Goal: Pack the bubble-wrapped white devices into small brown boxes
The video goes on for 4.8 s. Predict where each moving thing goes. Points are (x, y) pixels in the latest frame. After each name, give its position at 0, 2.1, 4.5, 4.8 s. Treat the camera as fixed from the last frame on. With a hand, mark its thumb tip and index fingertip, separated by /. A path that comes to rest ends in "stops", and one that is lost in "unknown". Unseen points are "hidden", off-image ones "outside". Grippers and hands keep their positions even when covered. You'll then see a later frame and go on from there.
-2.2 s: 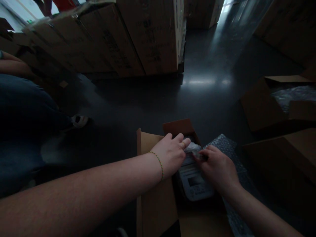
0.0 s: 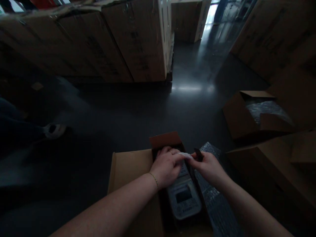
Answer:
small brown cardboard box: hidden outside (164, 225) (157, 201)
white device in bubble wrap: hidden outside (165, 232) (160, 204)
small flat black tool: (198, 155) outside hidden (230, 184)
left hand: (181, 164)/(191, 156) (231, 151)/(222, 136) (107, 235)/(118, 223) (195, 224)/(198, 209)
right hand: (188, 159)/(187, 160) outside unknown

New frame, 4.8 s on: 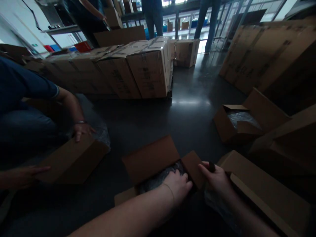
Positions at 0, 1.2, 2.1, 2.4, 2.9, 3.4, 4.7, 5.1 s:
small brown cardboard box: (160, 178) (163, 185) stops
white device in bubble wrap: (163, 181) (172, 182) stops
small flat black tool: (211, 167) hidden hidden hidden (191, 159) (182, 173) (176, 175) (181, 174)
left hand: (188, 195)/(191, 187) (160, 197)/(163, 197) (172, 158)/(177, 156) (169, 160)/(172, 156) (167, 159)/(168, 164) (172, 165)/(180, 163) (167, 174)/(174, 172) (171, 173)/(171, 174)
right hand: (198, 161)/(197, 162) (183, 214)/(176, 207) (183, 162)/(178, 158) (177, 155)/(177, 152) (190, 163)/(186, 163) (183, 176)/(179, 176) (178, 177)/(179, 182) (178, 199)/(169, 187)

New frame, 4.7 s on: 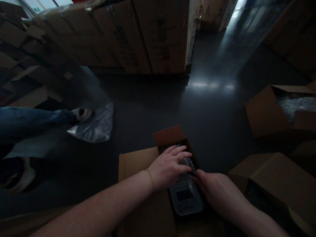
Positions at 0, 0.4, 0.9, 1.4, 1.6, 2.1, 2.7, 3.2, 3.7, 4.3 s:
small flat black tool: (195, 174) (204, 176) (221, 181) (251, 189) (256, 178) (201, 166) (204, 165) (204, 166) stops
printed label strip: hidden hidden hidden (208, 183) (214, 162) (181, 178) (184, 169) stops
left hand: (183, 172)/(192, 171) (190, 174)/(189, 173) (173, 184)/(186, 184) (186, 176)/(182, 174) (168, 159)/(168, 149) (168, 176)/(174, 172) (166, 175)/(173, 169) (166, 175)/(174, 169) (166, 176)/(175, 170) (168, 180)/(177, 174)
right hand: (198, 177)/(197, 183) (195, 204)/(185, 188) (193, 198)/(186, 178) (227, 191)/(223, 187) (230, 173)/(228, 173) (191, 166)/(190, 169) (196, 165)/(193, 164) (195, 165)/(192, 164) (194, 165)/(192, 164) (194, 165)/(192, 159)

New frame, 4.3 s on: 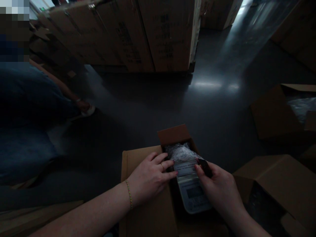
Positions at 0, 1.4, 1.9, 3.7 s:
small brown cardboard box: (277, 194) (277, 194) (277, 194) (285, 224)
left hand: (170, 180)/(180, 174) (177, 182)/(178, 178) (180, 181)/(191, 174) (236, 205)/(231, 174)
right hand: (197, 166)/(195, 160) (196, 164)/(207, 168) (199, 169)/(203, 167) outside

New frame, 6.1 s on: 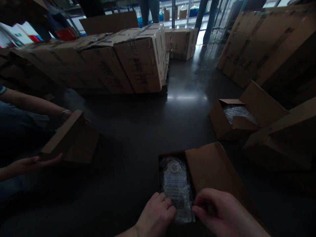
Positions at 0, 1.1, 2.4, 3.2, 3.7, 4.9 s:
small flat black tool: hidden hidden (185, 172) (186, 173) (182, 173) (208, 179)
left hand: (174, 215)/(173, 215) (166, 167)/(168, 169) (171, 169)/(181, 170) (173, 170)/(182, 165) (176, 173)/(180, 174) (165, 177)/(170, 173)

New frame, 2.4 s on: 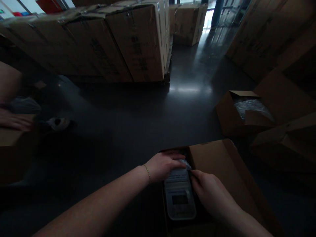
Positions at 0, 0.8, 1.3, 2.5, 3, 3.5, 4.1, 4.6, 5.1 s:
small flat black tool: (191, 172) (192, 174) (187, 173) (224, 188) (193, 174) (195, 171) (194, 172) stops
printed label strip: (178, 176) (178, 176) hidden (187, 180) (173, 180) (176, 176) stops
left hand: (175, 169)/(185, 169) (177, 170)/(187, 164) (180, 173)/(185, 174) (171, 186)/(175, 178) (165, 185)/(170, 171) (162, 176)/(165, 164) stops
right hand: (192, 175)/(188, 180) (192, 175)/(190, 185) (192, 177)/(188, 180) (203, 189)/(202, 188) (182, 174)/(185, 179) (186, 172)/(186, 179) stops

